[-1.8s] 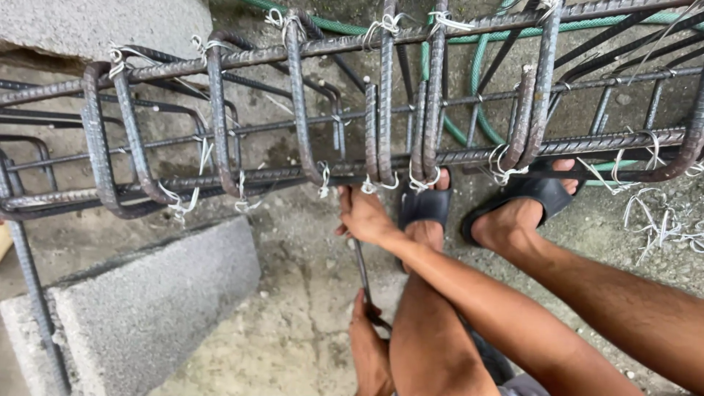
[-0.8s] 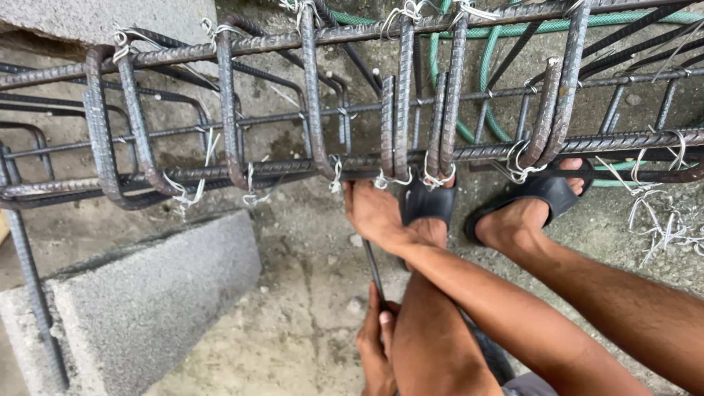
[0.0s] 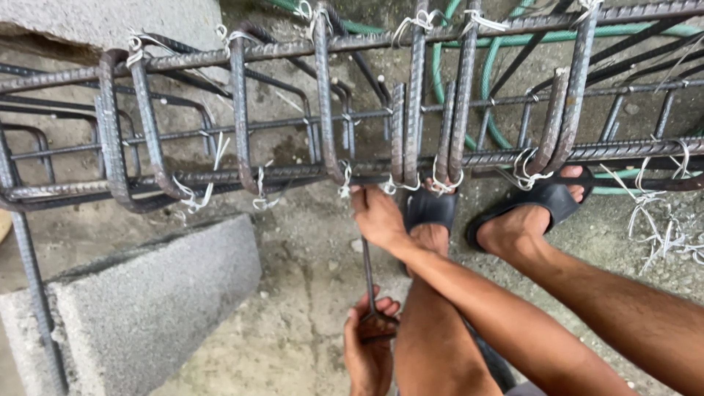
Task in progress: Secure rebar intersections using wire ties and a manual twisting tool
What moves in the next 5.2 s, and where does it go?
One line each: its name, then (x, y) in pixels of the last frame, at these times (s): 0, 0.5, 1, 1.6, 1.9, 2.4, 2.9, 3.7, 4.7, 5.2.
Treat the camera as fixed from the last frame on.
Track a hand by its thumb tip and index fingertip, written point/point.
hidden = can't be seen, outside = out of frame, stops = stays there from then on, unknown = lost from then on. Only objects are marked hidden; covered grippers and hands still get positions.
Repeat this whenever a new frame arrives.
metal wire-twisting hook with loop handle: (367, 270) (370, 266) (373, 258) (377, 260) (378, 261) (378, 260) (374, 259) (375, 252) (375, 253) (371, 256)
left hand: (349, 309)/(374, 288) (356, 307)/(377, 287) (379, 306)/(377, 278) (389, 273)/(387, 293) (392, 279)/(395, 293) (391, 285)/(394, 298) (387, 290)/(390, 304) (388, 286)/(390, 301) (377, 280)/(388, 304) (374, 279)/(383, 307)
right hand: (357, 190)/(360, 195) (367, 186)/(360, 189) (364, 188)/(356, 191) (364, 190)/(357, 196) (365, 190)/(357, 194) (371, 189)/(366, 189) (377, 191)/(369, 192) (383, 204)/(393, 187) (363, 194)/(363, 184) (365, 186)/(366, 181)

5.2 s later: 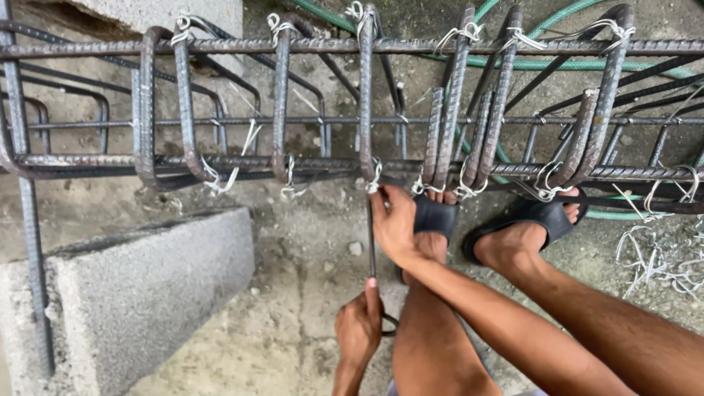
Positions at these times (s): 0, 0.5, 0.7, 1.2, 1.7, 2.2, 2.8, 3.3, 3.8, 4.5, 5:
metal wire-twisting hook with loop handle: (372, 264) (373, 265) (373, 262) (373, 264) (372, 260) (372, 259) (372, 260) (372, 260) (361, 270) (342, 259) (319, 250)
left hand: (372, 287)/(378, 317) (372, 286)/(379, 317) (373, 288)/(380, 317) (372, 287)/(379, 319) (372, 286)/(378, 317) (371, 285)/(381, 317) (372, 284)/(381, 316) (372, 284)/(381, 317) (359, 297)/(359, 318) (329, 291)/(332, 309) (303, 288)/(306, 293)
right hand: (373, 193)/(374, 189) (371, 188)/(368, 180) (376, 196)/(370, 188) (367, 178)/(369, 183) (361, 177)/(367, 176) (379, 190)/(375, 198) (362, 177)/(370, 176) (361, 163)/(369, 162) stops

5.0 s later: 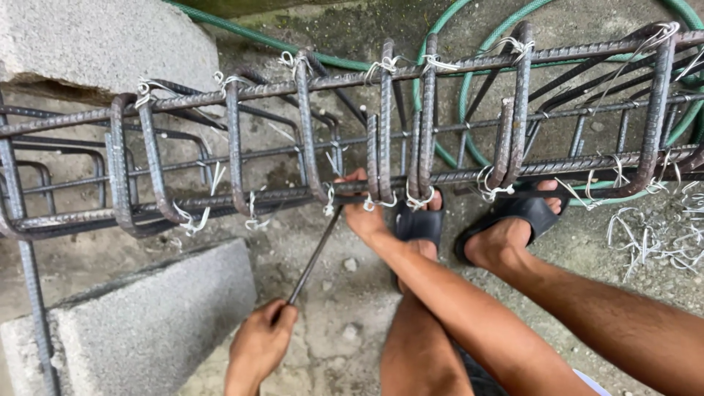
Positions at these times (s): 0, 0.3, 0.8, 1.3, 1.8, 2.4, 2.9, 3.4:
metal wire-twisting hook with loop handle: (306, 275) (347, 287) (337, 283) (299, 275) (298, 276) (281, 260) (312, 267) (308, 282)
left hand: (292, 314)/(297, 318) (351, 321)/(354, 333) (333, 313)/(345, 314) (285, 311)/(294, 279) (285, 311)/(297, 292) (263, 290)/(267, 272) (318, 294)/(292, 287) (272, 302)/(286, 291)
right hand: (339, 185)/(346, 187) (340, 184)/(347, 186) (344, 192)/(346, 188) (345, 195)/(347, 187) (347, 197)/(344, 186) (343, 209)/(337, 185) (339, 200)/(338, 186) (341, 206)/(338, 186)

